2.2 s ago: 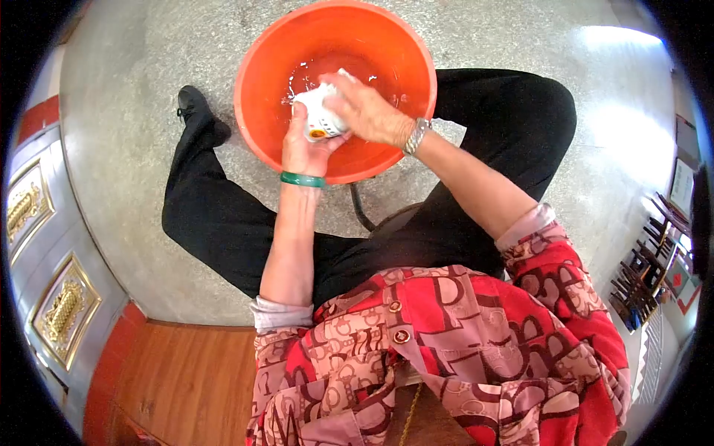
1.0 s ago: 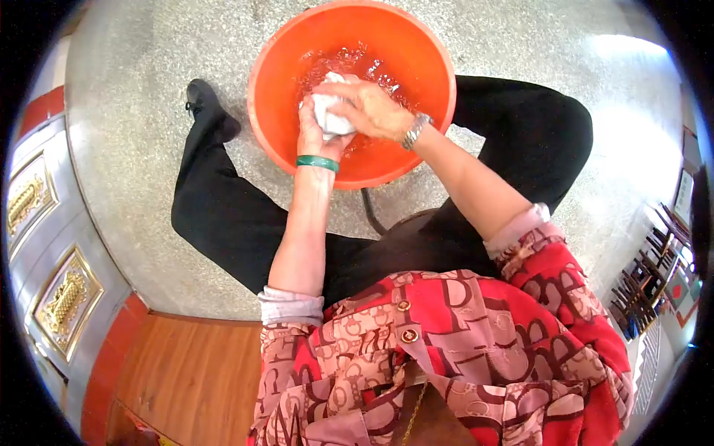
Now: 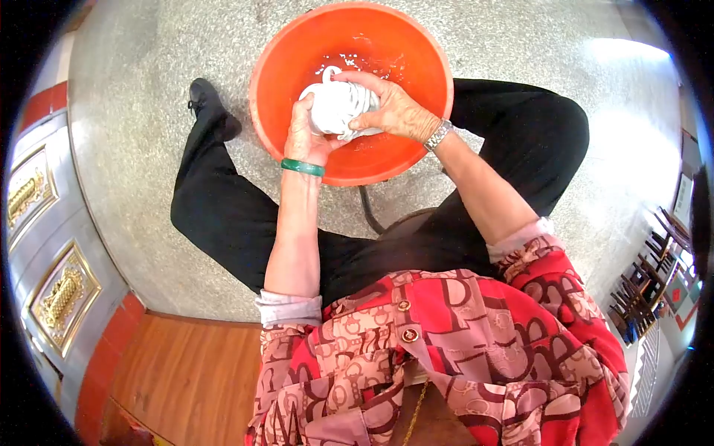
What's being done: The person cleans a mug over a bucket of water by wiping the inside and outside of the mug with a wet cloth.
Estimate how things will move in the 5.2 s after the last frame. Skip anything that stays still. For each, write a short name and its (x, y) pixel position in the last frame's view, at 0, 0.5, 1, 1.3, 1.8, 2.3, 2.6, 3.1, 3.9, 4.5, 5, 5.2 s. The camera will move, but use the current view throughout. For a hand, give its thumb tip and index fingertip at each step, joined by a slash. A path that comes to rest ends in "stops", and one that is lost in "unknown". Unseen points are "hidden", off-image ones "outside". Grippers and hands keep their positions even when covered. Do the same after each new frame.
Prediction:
white ceramic mug: (329, 108) (341, 118) (340, 117) (339, 115) (334, 103) (339, 109) (332, 107) (328, 104) (330, 103) (338, 111) (337, 113) (343, 117)
white wet cloth: (359, 109) (350, 95) (350, 92) (350, 92) (365, 96) (364, 86) (350, 92) (357, 85) (360, 90) (341, 78) (361, 95) (378, 97)
left hand: (303, 91)/(332, 87) (317, 95)/(345, 92) (315, 96)/(345, 92) (311, 93)/(343, 91) (319, 90)/(328, 83) (318, 90)/(325, 88) (315, 91)/(321, 89) (296, 94)/(310, 89) (313, 91)/(324, 95) (317, 89)/(327, 93) (320, 88)/(330, 98) (325, 90)/(333, 98)
right hand: (351, 127)/(336, 83) (343, 104)/(347, 85) (341, 99)/(342, 89) (336, 112)/(338, 87) (350, 84)/(346, 79) (349, 82)/(346, 82) (340, 90)/(338, 85) (371, 85)/(377, 82) (355, 74)/(349, 74) (336, 83)/(341, 81) (344, 86)/(344, 85) (357, 88)/(350, 86)

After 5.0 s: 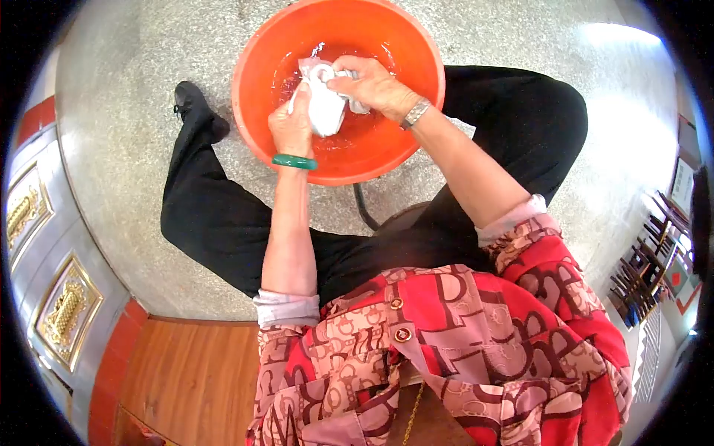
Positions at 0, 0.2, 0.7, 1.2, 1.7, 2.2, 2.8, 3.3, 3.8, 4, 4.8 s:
white ceramic mug: (322, 109) (329, 113) (327, 111) (333, 122) (324, 112) (332, 112) (328, 114) (331, 109) (323, 102) (301, 97) (306, 105)
white wet cloth: (347, 89) (365, 91) (359, 87) (336, 80) (357, 90) (350, 84) (352, 99) (336, 76) (325, 69) (335, 75) (349, 90)
left hand: (304, 84)/(314, 94) (309, 87)/(317, 94) (299, 88)/(315, 94) (319, 91)/(316, 121) (292, 86)/(312, 86) (306, 86)/(329, 85) (291, 93)/(319, 83) (301, 90)/(326, 80) (307, 87)/(314, 79) (300, 89)/(298, 95) (273, 97)/(297, 84)
right hand: (328, 81)/(328, 79) (342, 83)/(334, 80) (346, 66)/(339, 76) (340, 96)/(320, 87) (341, 75)/(327, 74) (325, 86)/(327, 86) (328, 87)/(324, 88) (335, 64)/(334, 71) (331, 68)/(327, 59) (312, 98)/(318, 74) (339, 70)/(336, 75)

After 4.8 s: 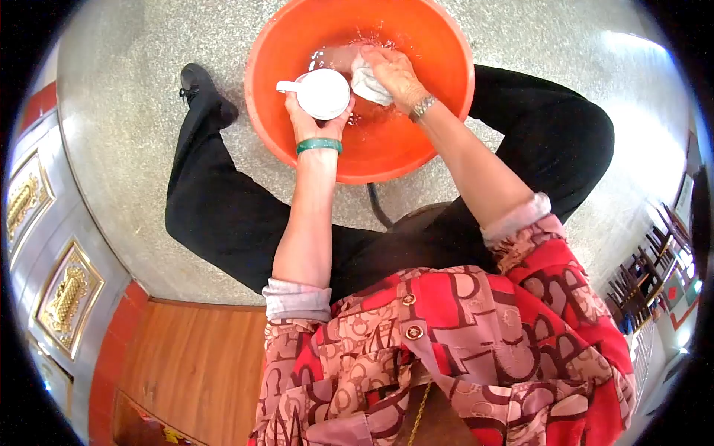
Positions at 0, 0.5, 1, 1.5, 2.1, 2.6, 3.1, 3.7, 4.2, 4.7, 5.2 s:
white ceramic mug: (322, 95) (339, 99) (320, 89) (316, 85) (314, 91) (327, 81) (319, 78) (339, 94) (345, 94) (331, 88) (352, 90)
white wet cloth: (369, 81) (348, 78) (365, 68) (351, 69) (365, 81) (372, 80) (358, 70) (356, 51) (366, 71) (370, 66) (375, 61)
left hand: (288, 85)/(314, 72) (306, 80)/(339, 69) (289, 87)/(315, 70) (284, 90)/(320, 67) (278, 86)/(319, 63) (288, 72)/(323, 56) (301, 72)/(308, 62) (325, 81)/(328, 76) (331, 80)/(332, 78) (327, 78)/(327, 75) (316, 76)/(343, 61)
right hand: (360, 60)/(355, 65) (337, 69)/(347, 71) (379, 64)/(381, 58) (331, 111)/(330, 98) (353, 96)/(349, 85) (367, 79)/(365, 69) (349, 78)/(349, 55) (333, 55)/(346, 57) (356, 41)/(360, 57) (346, 63)/(348, 62) (359, 48)/(354, 55)

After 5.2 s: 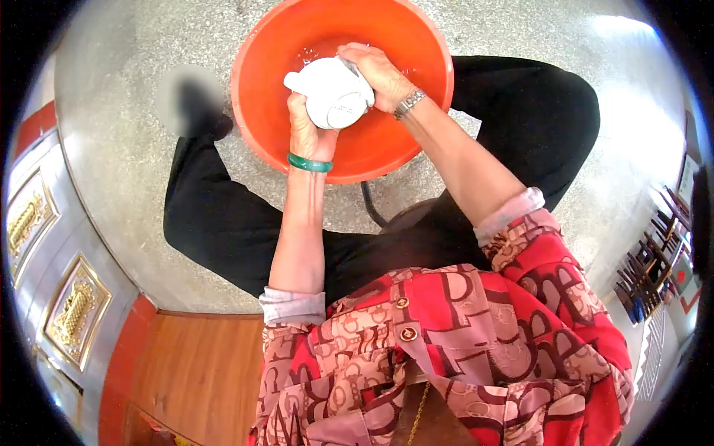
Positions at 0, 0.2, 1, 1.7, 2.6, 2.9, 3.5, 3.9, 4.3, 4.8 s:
white ceramic mug: (334, 94) (335, 92) (306, 98) (304, 94) (310, 94) (318, 97) (306, 94) stops
white wet cloth: (355, 64) (364, 74) (342, 78) (329, 87) (329, 90) (351, 80) (355, 67) (339, 88) stops
left hand: (297, 83)/(324, 67) (300, 81)/(326, 67) (280, 88)/(298, 77) (298, 88)/(289, 94) (299, 84)/(300, 88) (294, 93)/(308, 81) (273, 103)/(286, 82) (279, 100)/(287, 87) (278, 98)/(285, 95) (282, 99)/(289, 96)
right hand: (339, 52)/(334, 60) (346, 46)/(342, 58) (349, 66)/(345, 48) (326, 106)/(334, 68) (322, 112)/(334, 77) (342, 68)/(348, 61) (347, 56)/(344, 53) (321, 91)/(323, 64) (323, 92)/(325, 72) (322, 91)/(333, 69)

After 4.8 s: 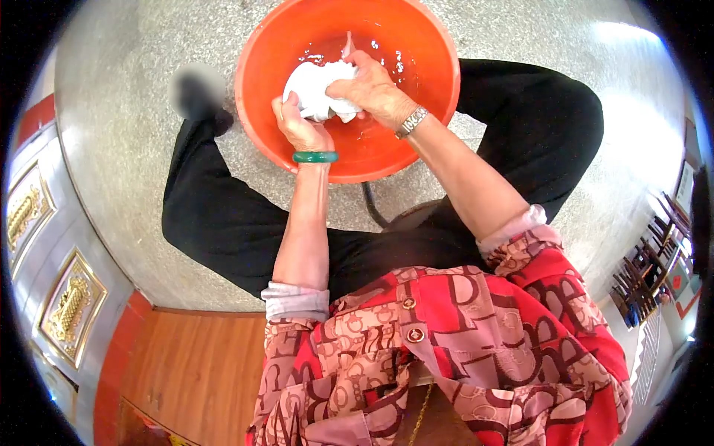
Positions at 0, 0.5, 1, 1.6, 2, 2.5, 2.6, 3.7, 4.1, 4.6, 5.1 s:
white ceramic mug: (309, 90) (313, 87) (316, 89) (309, 91) (306, 88) (310, 77) (313, 79) (350, 97) (344, 96) (349, 98) (341, 96)
white wet cloth: (341, 90) (353, 84) (356, 75) (367, 67) (343, 68) (360, 63) (355, 61) (356, 79) (355, 80) (360, 91) (349, 82)
left hand: (287, 96)/(294, 93) (286, 91)/(293, 87) (281, 90)/(296, 73) (277, 90)/(299, 74) (294, 90)/(301, 76) (296, 87)/(309, 87) (300, 87)/(311, 93) (354, 99)/(353, 94) (332, 96)/(340, 86) (348, 100)/(349, 92) (340, 98)/(342, 91)
right hand: (328, 89)/(339, 67) (344, 69)/(342, 68) (347, 60)/(347, 60) (360, 57)/(360, 52) (340, 73)/(335, 62) (359, 58)/(350, 52) (366, 55)/(356, 50) (368, 78)/(350, 81) (366, 97)/(340, 78) (374, 90)/(353, 88) (362, 92)/(348, 67)

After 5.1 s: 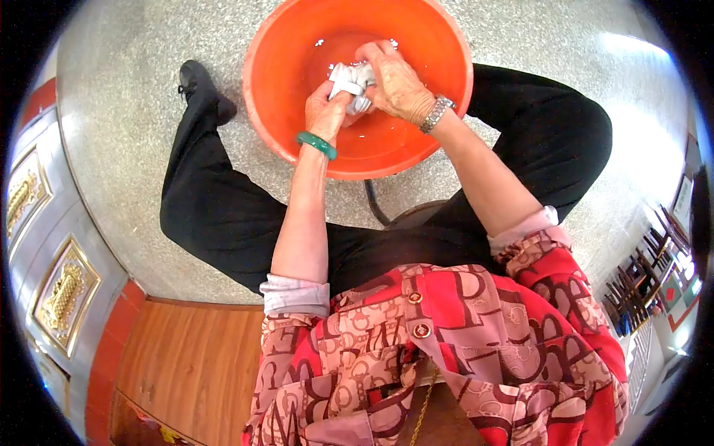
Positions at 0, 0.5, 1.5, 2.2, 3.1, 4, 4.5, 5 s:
white ceramic mug: (350, 90) (345, 89) (337, 93) (339, 86) (341, 79) (340, 90) (349, 89) (323, 86)
white wet cloth: (359, 76) (345, 64) (336, 71) (338, 68) (336, 57) (340, 79) (333, 71) (327, 91)
left hand: (349, 91)/(351, 85) (342, 88)/(344, 83) (317, 73)/(334, 63) (346, 73)/(346, 66) (355, 81)/(353, 84) (325, 72)/(323, 91) (315, 71)/(321, 79) (290, 72)/(303, 81)
right hand: (372, 86)/(360, 61) (348, 89)/(355, 92) (340, 98)/(354, 102) (346, 102)/(358, 106) (360, 59)/(375, 78) (336, 123)/(351, 131) (337, 82)/(360, 53) (347, 140)/(356, 137)

